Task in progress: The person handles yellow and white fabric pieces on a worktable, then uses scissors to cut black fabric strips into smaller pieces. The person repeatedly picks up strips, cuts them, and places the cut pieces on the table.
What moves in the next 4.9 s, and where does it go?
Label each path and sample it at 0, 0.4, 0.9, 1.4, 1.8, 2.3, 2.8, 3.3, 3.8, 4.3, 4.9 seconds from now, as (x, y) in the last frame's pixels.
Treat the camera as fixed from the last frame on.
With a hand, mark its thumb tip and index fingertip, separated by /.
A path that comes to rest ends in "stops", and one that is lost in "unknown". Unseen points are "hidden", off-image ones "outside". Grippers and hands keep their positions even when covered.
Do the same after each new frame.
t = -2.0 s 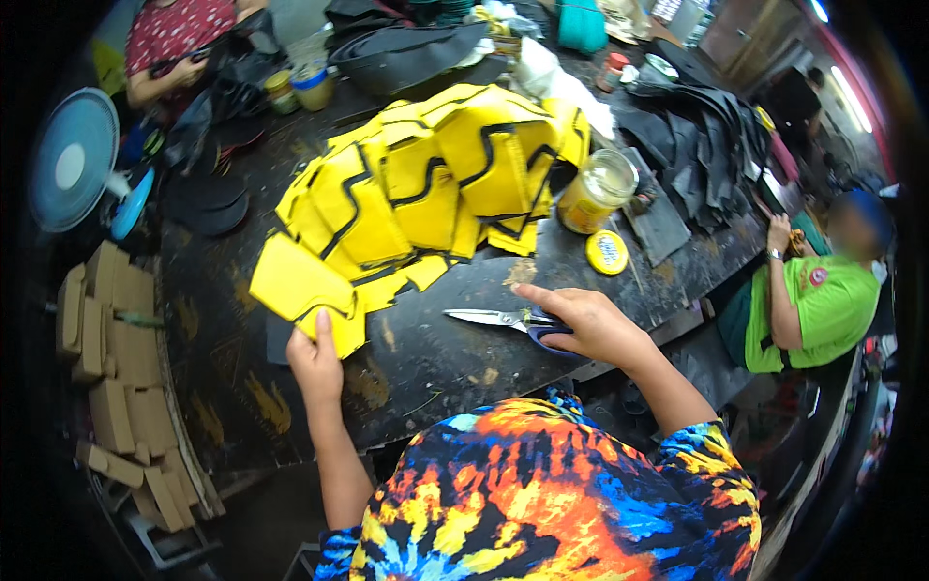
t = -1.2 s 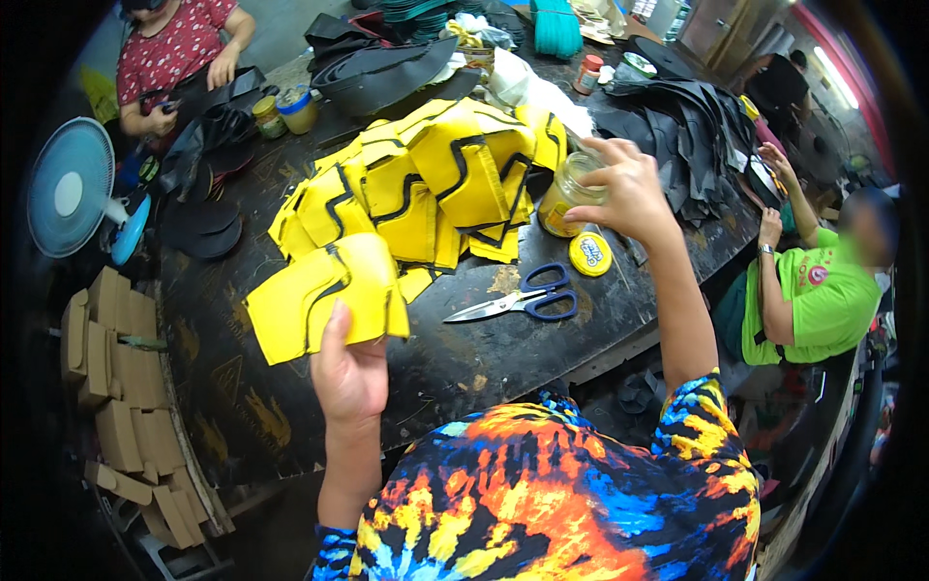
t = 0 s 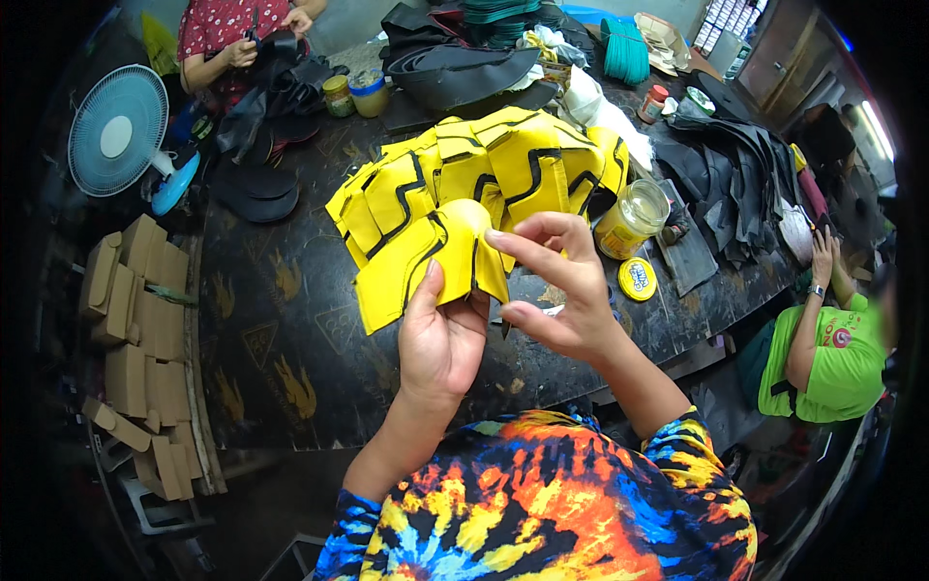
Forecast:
yellow fabric piece with black trim: (433, 264) (458, 266) (465, 264) (427, 271) (431, 283) (438, 287) (449, 185) stops
left hand: (425, 266)/(448, 235) (436, 274)/(460, 240) (431, 270)/(459, 237) (434, 278)/(457, 242) (439, 284)/(459, 254) (416, 289)/(440, 254) (397, 126)/(338, 83) (387, 260)/(383, 243) (373, 146)/(375, 134) (392, 125)/(395, 107) (425, 142)/(419, 93)
right hand: (499, 318)/(496, 252) (489, 300)/(493, 233) (495, 312)/(496, 239) (514, 336)/(524, 246) (502, 346)/(498, 308) (506, 323)/(504, 213) (506, 233)/(532, 157) (610, 308)/(622, 261) (532, 329)/(542, 276) (436, 367)/(411, 330) (432, 373)/(410, 320)

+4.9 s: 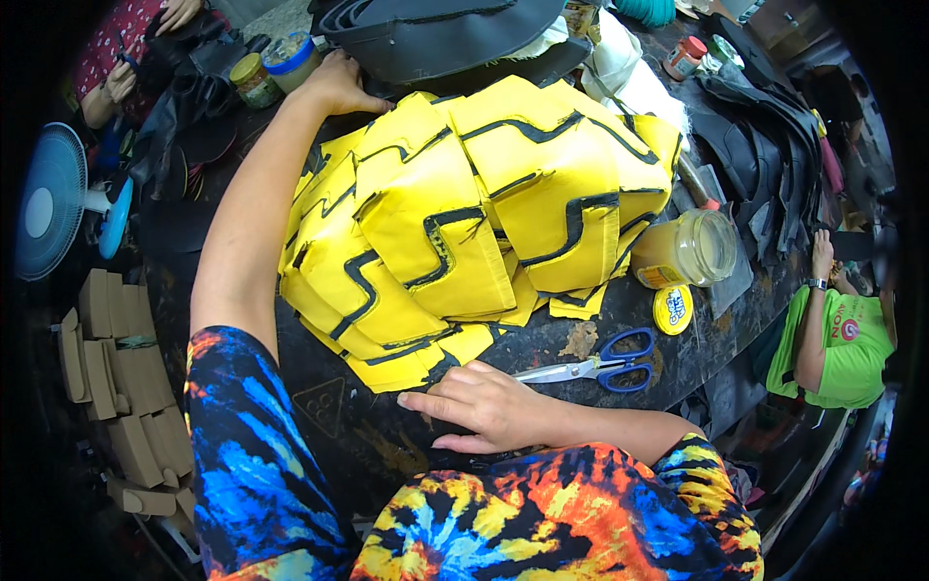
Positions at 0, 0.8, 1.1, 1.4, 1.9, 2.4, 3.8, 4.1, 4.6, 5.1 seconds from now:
blue-handled scissors: (592, 369) (592, 369) (592, 369) (592, 369) (592, 369) (592, 369) (592, 369) (592, 369) (602, 364) (705, 329)
yellow fabric piece with black trim: (436, 237) (436, 237) (436, 237) (436, 237) (436, 237) (436, 237) (410, 202) (403, 192) stops
pile of yellow fabric pieces: (476, 225) (476, 225) (476, 225) (476, 225) (476, 225) (476, 225) (452, 201) (459, 193) (442, 190) (442, 190)
black rectangular slab: (363, 105) (326, 133) (336, 131) (353, 114) (304, 144) (242, 206) (328, 472) stops
left hand: (384, 112)/(369, 47) (285, 155)/(260, 127) (354, 142)/(318, 99) (378, 139)/(339, 76) (319, 167)/(297, 106) (245, 252)/(221, 192) (404, 308)/(417, 266) (408, 326)/(409, 276) (469, 427)/(474, 399) (567, 440)/(584, 394)
right hand: (442, 444)/(405, 399) (446, 436)/(412, 392) (445, 436)/(410, 392) (444, 438)/(411, 396) (446, 438)/(412, 394) (451, 437)/(414, 394) (532, 259)/(517, 212) (573, 287)/(567, 237) (599, 369)/(604, 337) (711, 319)/(731, 287)

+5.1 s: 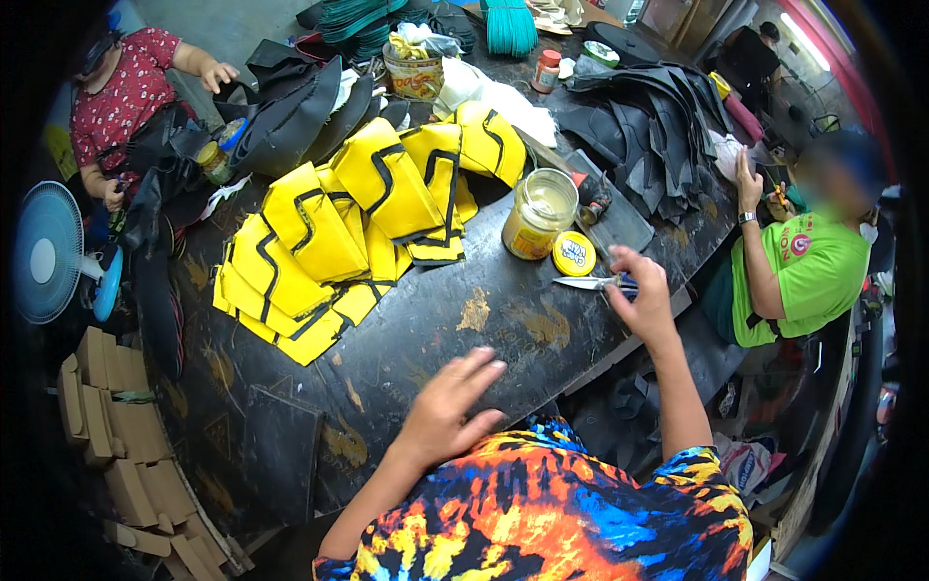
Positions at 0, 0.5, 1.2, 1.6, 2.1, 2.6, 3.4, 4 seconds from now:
long white cloth: (496, 99) (493, 96) (518, 34) (503, 30) (464, 277) (472, 272) (398, 324) (384, 301)
left hand: (492, 414)/(491, 364) (435, 360)/(398, 313) (432, 355)/(398, 311) (407, 347)/(372, 307) (256, 391)/(272, 349) (400, 363)/(356, 321) (407, 448)/(402, 427) (371, 345)/(369, 323)
right hand: (617, 278)/(621, 240) (494, 86)/(440, 46) outside unknown

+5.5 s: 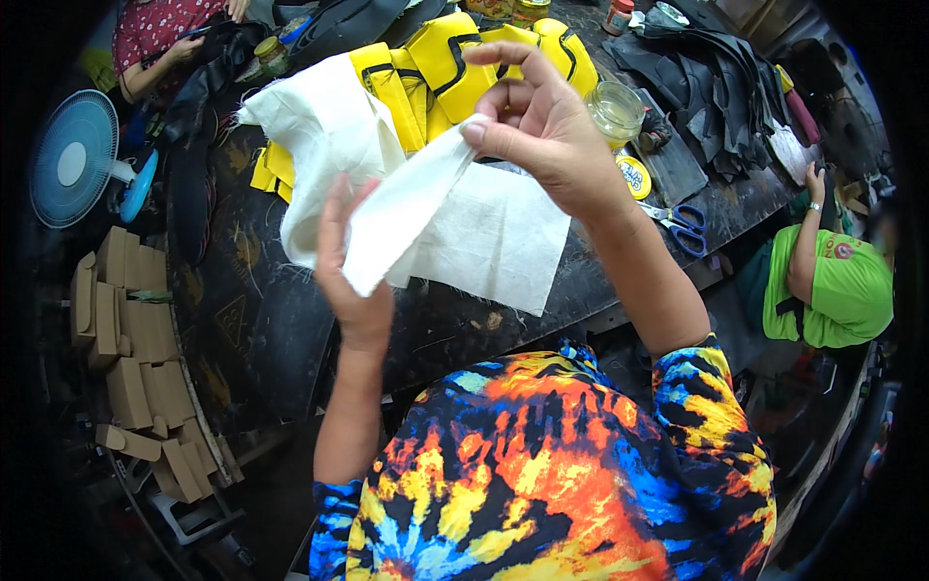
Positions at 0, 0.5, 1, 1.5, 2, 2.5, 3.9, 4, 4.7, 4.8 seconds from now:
long white cloth: (389, 203) (408, 212) (412, 223) (342, 258) (343, 251) (392, 246) (405, 253) (405, 253) (402, 262) (401, 261)
left hand: (372, 234)/(349, 176) (434, 286)/(430, 212) (316, 207)/(274, 176) (241, 267)/(199, 234) (531, 292)/(534, 244) (344, 338)/(334, 314) (342, 305)/(333, 281) (345, 306)/(332, 276) (343, 316)/(305, 279) (343, 318)/(304, 281)
right hand: (463, 137)/(465, 65) (555, 153)/(549, 84) (554, 239)/(582, 164) (480, 220)/(473, 147) (339, 142)/(330, 32) (543, 181)/(528, 128) (595, 158)/(618, 122) (615, 128)/(649, 113) (539, 230)/(552, 183) (534, 240)/(565, 186)

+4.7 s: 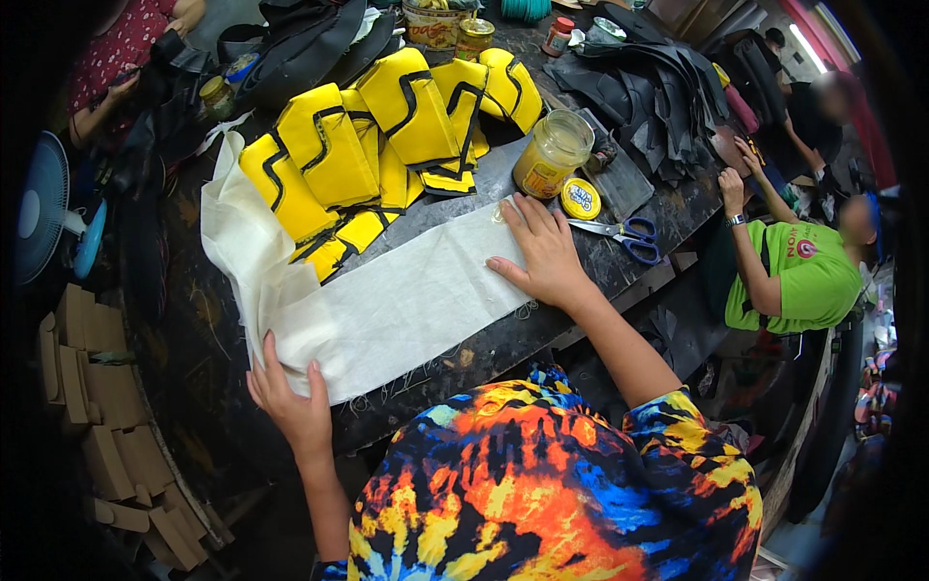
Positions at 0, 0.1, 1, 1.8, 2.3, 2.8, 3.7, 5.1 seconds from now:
left hand: (310, 367)/(269, 334) (311, 369)/(269, 336) (432, 319)/(412, 267) (474, 303)/(463, 250) stops
right hand: (494, 262)/(503, 213) (490, 272)/(517, 215) (491, 251)/(506, 196) (493, 253)/(501, 209) (484, 263)/(498, 209) (486, 256)/(488, 200) (481, 254)/(488, 188) (465, 292)/(452, 237)

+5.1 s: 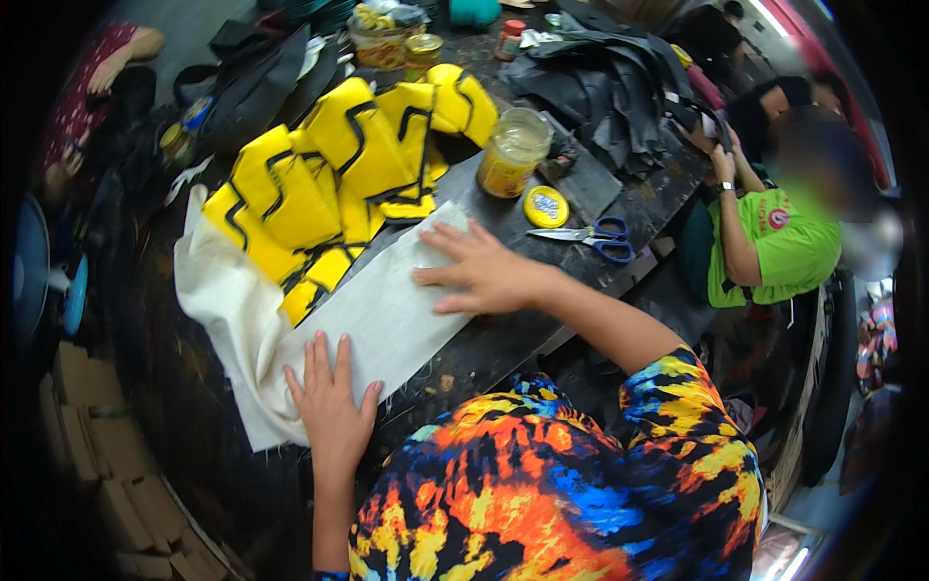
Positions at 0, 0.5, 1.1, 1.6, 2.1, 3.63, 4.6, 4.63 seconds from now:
left hand: (374, 386)/(342, 339) (379, 384)/(344, 338) (368, 394)/(335, 351) (364, 391)/(331, 349) (366, 391)/(335, 353) (354, 399)/(325, 363) stops
right hand: (439, 313)/(420, 261) (432, 295)/(423, 224) (395, 355)/(382, 301) (503, 161)/(530, 129) (481, 312)/(463, 233) (532, 114)/(564, 102) (454, 339)/(443, 255) (445, 352)/(428, 268)

